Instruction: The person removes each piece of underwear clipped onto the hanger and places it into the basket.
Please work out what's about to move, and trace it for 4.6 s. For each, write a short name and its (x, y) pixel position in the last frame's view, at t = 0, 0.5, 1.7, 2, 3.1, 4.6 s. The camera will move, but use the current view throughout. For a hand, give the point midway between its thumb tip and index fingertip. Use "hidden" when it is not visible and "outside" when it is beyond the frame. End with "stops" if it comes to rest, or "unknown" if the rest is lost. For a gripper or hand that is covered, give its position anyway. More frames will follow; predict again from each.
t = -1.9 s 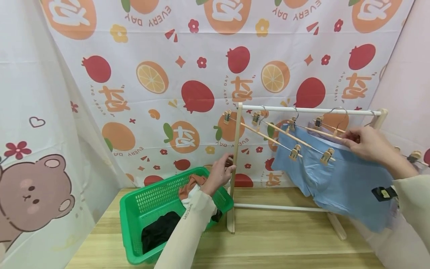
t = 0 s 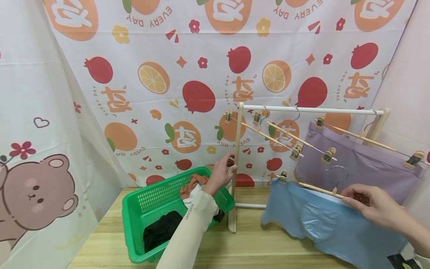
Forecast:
light blue boxer briefs: (329, 223) (309, 220) (268, 224) (256, 225) (275, 245) (272, 247)
wooden clip hanger: (334, 194) (313, 192) (269, 194) (260, 196) (253, 198) (245, 202)
left hand: (226, 161) (224, 160) (212, 190) (202, 192) (194, 194) (225, 204)
right hand: (332, 200) (311, 198) (267, 199) (258, 201) (250, 203) (242, 206)

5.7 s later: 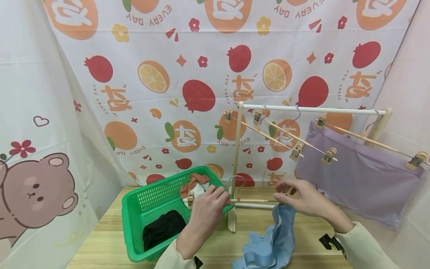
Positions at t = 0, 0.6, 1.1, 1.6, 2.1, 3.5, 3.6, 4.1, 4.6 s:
right hand: (263, 195) (267, 201) (267, 201) (266, 201) (266, 199) (249, 193) (247, 195) (242, 204) (246, 203)

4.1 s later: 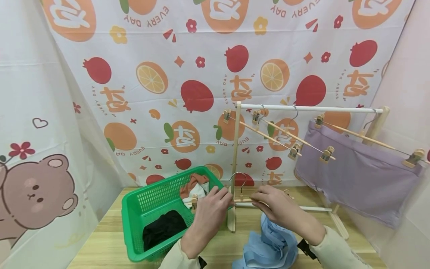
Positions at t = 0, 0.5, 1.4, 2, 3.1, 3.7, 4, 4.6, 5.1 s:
light blue boxer briefs: (270, 247) (270, 247) (270, 247) (276, 245) (278, 245) (275, 242) (269, 234) (244, 201) (224, 191)
wooden clip hanger: (242, 200) (245, 199) (268, 189) (280, 193) (288, 196) (293, 194) (293, 192) (293, 189) (291, 188)
left hand: (223, 202) (226, 202) (248, 226) (264, 248) (268, 247) (266, 235) (260, 224) (232, 192) (207, 182)
right hand: (240, 203) (245, 202) (267, 193) (279, 198) (287, 202) (291, 201) (293, 200) (292, 197) (291, 197)

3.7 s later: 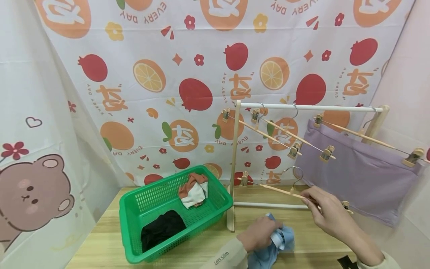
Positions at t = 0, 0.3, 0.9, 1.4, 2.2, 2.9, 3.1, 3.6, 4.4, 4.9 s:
light blue boxer briefs: (275, 243) (270, 234) (245, 202) (224, 192) (201, 201) (185, 212) stops
wooden clip hanger: (293, 194) (294, 192) (293, 189) (292, 188) (292, 190) (291, 190) (290, 190) (293, 192) (301, 191) (309, 184)
left hand: (266, 235) (260, 224) (231, 192) (206, 183) (186, 191) (194, 202) (202, 190) (220, 154) (225, 153) (226, 154)
right hand: (291, 201) (293, 200) (292, 197) (291, 197) (292, 200) (290, 199) (290, 199) (293, 201) (301, 198) (308, 190)

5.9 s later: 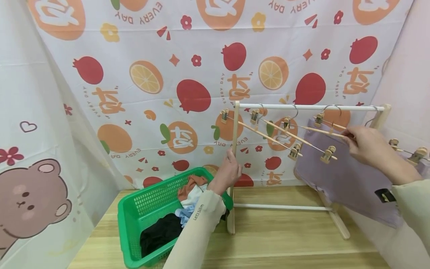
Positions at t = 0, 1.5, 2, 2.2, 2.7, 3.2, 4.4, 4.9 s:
wooden clip hanger: (332, 134) (319, 134) stops
purple underwear: (351, 178) (351, 178) (351, 178) (351, 178) (349, 175) (357, 180) (359, 196) (361, 209)
wooden clip hanger: (339, 127) (339, 127) (339, 127) (339, 127) (348, 137) (354, 135) (352, 153) (362, 172)
right hand: (334, 140) (327, 137) (354, 130) (359, 136) (356, 141) (359, 138) (366, 153) (371, 174)

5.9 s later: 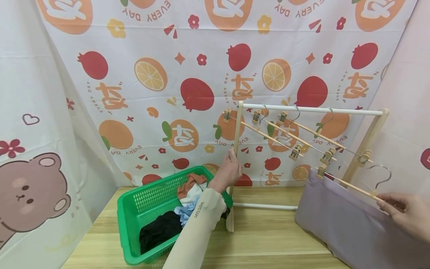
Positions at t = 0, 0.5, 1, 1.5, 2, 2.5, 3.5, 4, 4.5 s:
purple underwear: (359, 228) (354, 231) (331, 230) (310, 225) (292, 224) (278, 224) (257, 221) (257, 225) (257, 226)
wooden clip hanger: (373, 197) (364, 202) (337, 196) (311, 190) (292, 188) (275, 188) (257, 188) (254, 188) (253, 187)
left hand: (226, 156) (226, 155) (226, 156) (221, 164) (223, 174) (221, 182) (203, 181) (201, 181) (203, 174)
right hand: (368, 201) (355, 206) (330, 201) (305, 194) (284, 192) (268, 193) (247, 193) (246, 195) (244, 192)

